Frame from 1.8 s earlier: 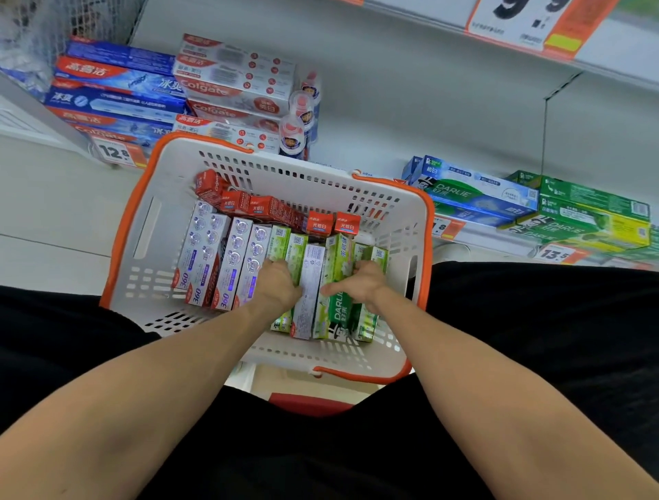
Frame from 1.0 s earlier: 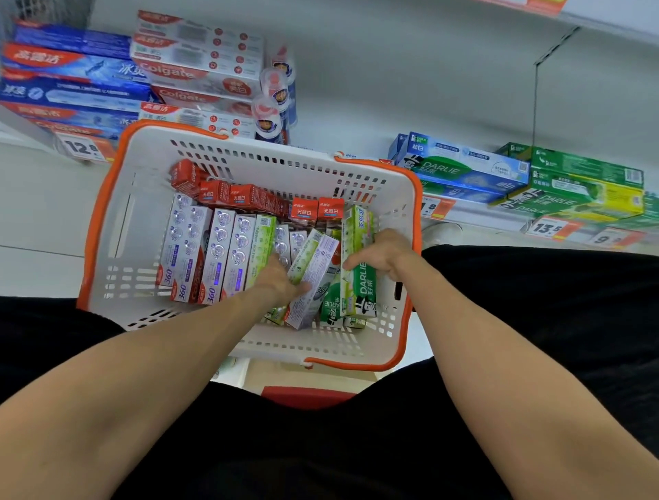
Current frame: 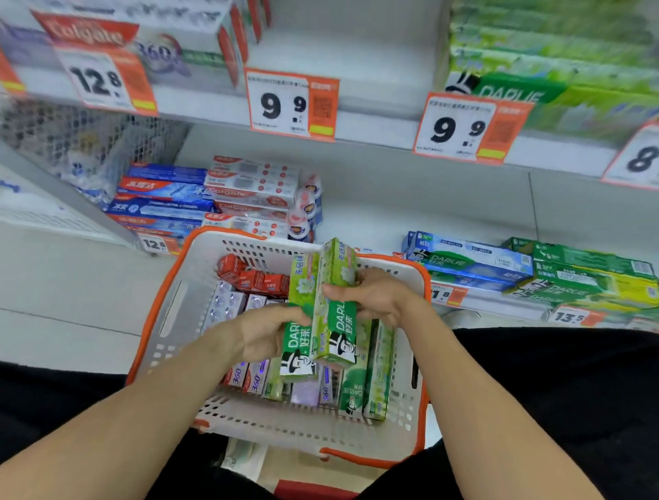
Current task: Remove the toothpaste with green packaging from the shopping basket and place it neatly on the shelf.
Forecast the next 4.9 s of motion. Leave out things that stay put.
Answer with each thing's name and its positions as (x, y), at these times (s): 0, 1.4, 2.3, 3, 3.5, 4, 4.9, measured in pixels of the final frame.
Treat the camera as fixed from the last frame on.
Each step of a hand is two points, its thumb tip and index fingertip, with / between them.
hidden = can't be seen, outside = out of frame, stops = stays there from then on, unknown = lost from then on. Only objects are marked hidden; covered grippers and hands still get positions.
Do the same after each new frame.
green Darlie toothpaste box: (336, 302) outside hidden outside stops
green Darlie toothpaste box: (300, 314) (329, 73) outside (528, 25) (541, 17) (535, 18) outside
left hand: (315, 331)/(327, 321) (377, 63)/(353, 56) outside outside (507, 11)/outside (511, 9)/outside (324, 190)/(329, 185)
right hand: (320, 296)/(326, 288) outside outside (617, 8)/outside (608, 17)/outside (605, 15)/outside (355, 185)/(351, 158)

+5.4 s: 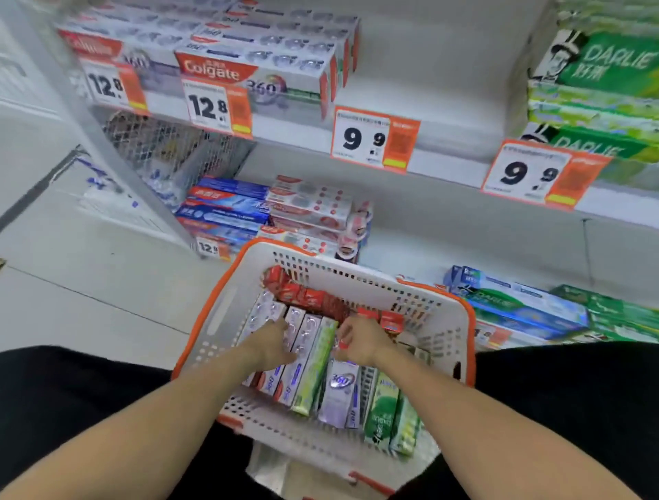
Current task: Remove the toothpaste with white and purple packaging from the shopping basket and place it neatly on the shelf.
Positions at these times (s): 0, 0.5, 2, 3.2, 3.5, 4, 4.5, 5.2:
white and purple Colgate 360 box: (299, 359) (300, 357) (300, 363) (311, 274) (308, 290) (346, 294) (351, 272) (220, 205)
white and purple Colgate 360 box: (282, 348) (282, 348) (282, 348) (282, 348) (282, 348) (285, 350) (295, 335) (146, 243)
left hand: (296, 355)/(284, 326) (308, 357)/(296, 332) (316, 367)/(298, 346) (273, 278)/(269, 290) (263, 275)/(267, 288) (290, 361)/(271, 356) (292, 343)/(291, 341) (217, 234)/(225, 220)
right hand: (331, 357)/(340, 342) (326, 352)/(369, 340) (321, 339)/(312, 324) (349, 253)/(350, 253) (338, 279)/(337, 269) (366, 281)/(371, 282) (381, 263)/(380, 272) (243, 253)/(275, 230)

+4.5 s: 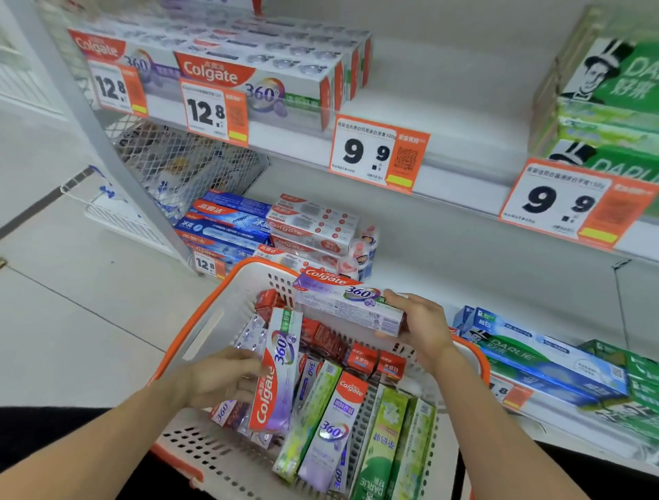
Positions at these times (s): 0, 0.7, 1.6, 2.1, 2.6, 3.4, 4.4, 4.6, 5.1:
white and purple Colgate 360 box: (347, 301) (205, 212) outside (319, 3) outside outside stops
white and purple Colgate 360 box: (276, 369) (33, 233) (117, 78) (72, 31) (111, 56) outside outside stops
left hand: (272, 378)/(273, 375) (177, 239)/(201, 228) (217, 118)/(190, 106) (195, 85)/(171, 57) (208, 103)/(184, 72) (208, 94)/(179, 22) (234, 103)/(212, 30) stops
right hand: (381, 294)/(380, 304) (210, 265)/(253, 243) outside (352, 6)/outside (333, 9)/outside (224, 34)/outside (320, 20)/outside (318, 20)/outside (323, 13)/outside

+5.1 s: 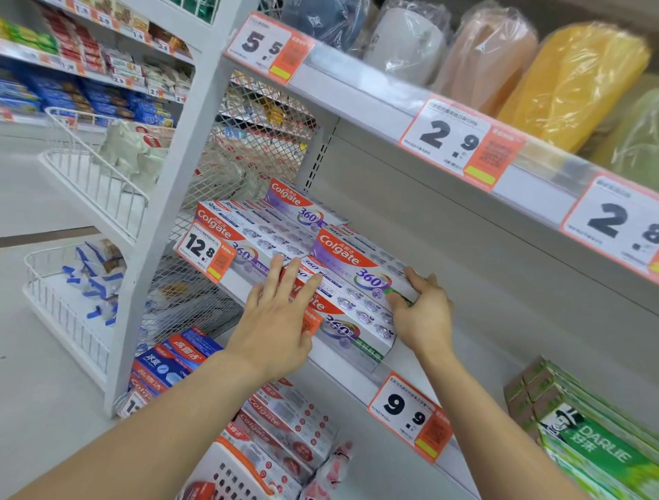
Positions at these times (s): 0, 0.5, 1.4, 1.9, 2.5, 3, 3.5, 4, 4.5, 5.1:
white and purple Colgate 360 box: hidden hidden outside outside outside outside outside (338, 291) (280, 188) (288, 201)
white and purple Colgate 360 box: hidden hidden outside outside outside outside outside (244, 344) (222, 281) (233, 249)
left hand: (311, 324)/(319, 268) (313, 317)/(317, 263) outside outside outside outside outside/(197, 492) (273, 380)/(259, 363) (231, 317)/(217, 287) (241, 287)/(226, 252)
right hand: (393, 291)/(410, 266) (394, 291)/(423, 261) outside outside outside outside outside (356, 348)/(362, 321) (298, 196)/(320, 188) (310, 223)/(314, 207)

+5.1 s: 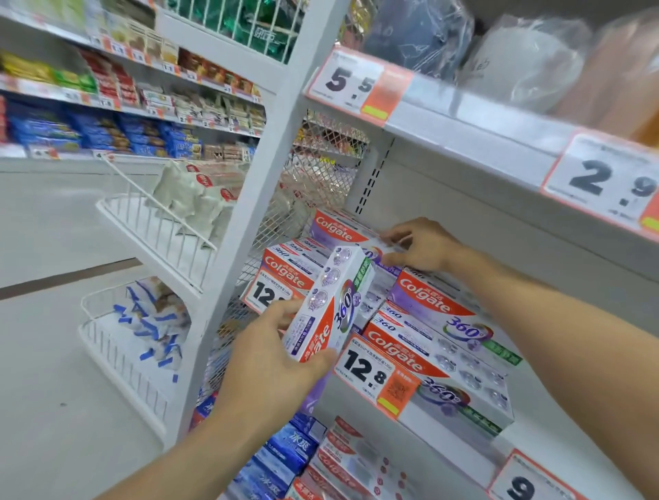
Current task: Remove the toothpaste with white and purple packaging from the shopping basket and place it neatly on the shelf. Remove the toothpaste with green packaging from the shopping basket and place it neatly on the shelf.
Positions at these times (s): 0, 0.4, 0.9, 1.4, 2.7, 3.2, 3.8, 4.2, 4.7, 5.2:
white and purple Colgate 360 box: (329, 314) (332, 314) (333, 316) (380, 346) (445, 325) (449, 330) stops
left hand: (334, 354)/(316, 315) (332, 359)/(319, 316) (335, 357)/(323, 317) (368, 390)/(353, 330) (380, 364)/(384, 303) (426, 390)/(422, 363) outside outside outside outside
right hand: (381, 262)/(381, 242) (383, 262)/(381, 243) (385, 258)/(380, 239) (406, 312)/(379, 294) (462, 345)/(464, 308) (559, 349)/(558, 341) outside outside outside outside

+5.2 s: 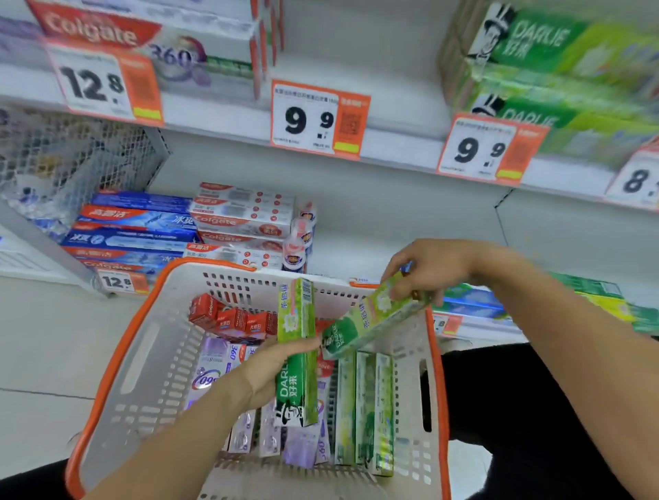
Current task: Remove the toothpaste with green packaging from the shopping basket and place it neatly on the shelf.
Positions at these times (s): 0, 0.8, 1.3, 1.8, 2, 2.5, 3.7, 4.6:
green Darlie toothpaste box: (297, 350) (296, 279) (306, 267) (441, 145) (491, 103) outside (611, 64) (606, 67)
green Darlie toothpaste box: (375, 314) (391, 269) (406, 289) (656, 23) (630, 25) outside hidden hidden
left hand: (328, 346)/(303, 332) (318, 257)/(313, 256) (332, 255)/(327, 247) (452, 143)/(417, 135) (498, 122)/(443, 82) (586, 116)/(580, 35) (529, 95)/(535, 19) (523, 86)/(507, 24)
right hand: (392, 295)/(384, 287) (436, 298)/(396, 265) (438, 295)/(412, 292) outside outside outside (591, 117)/(628, 20) (596, 111)/(630, 28)

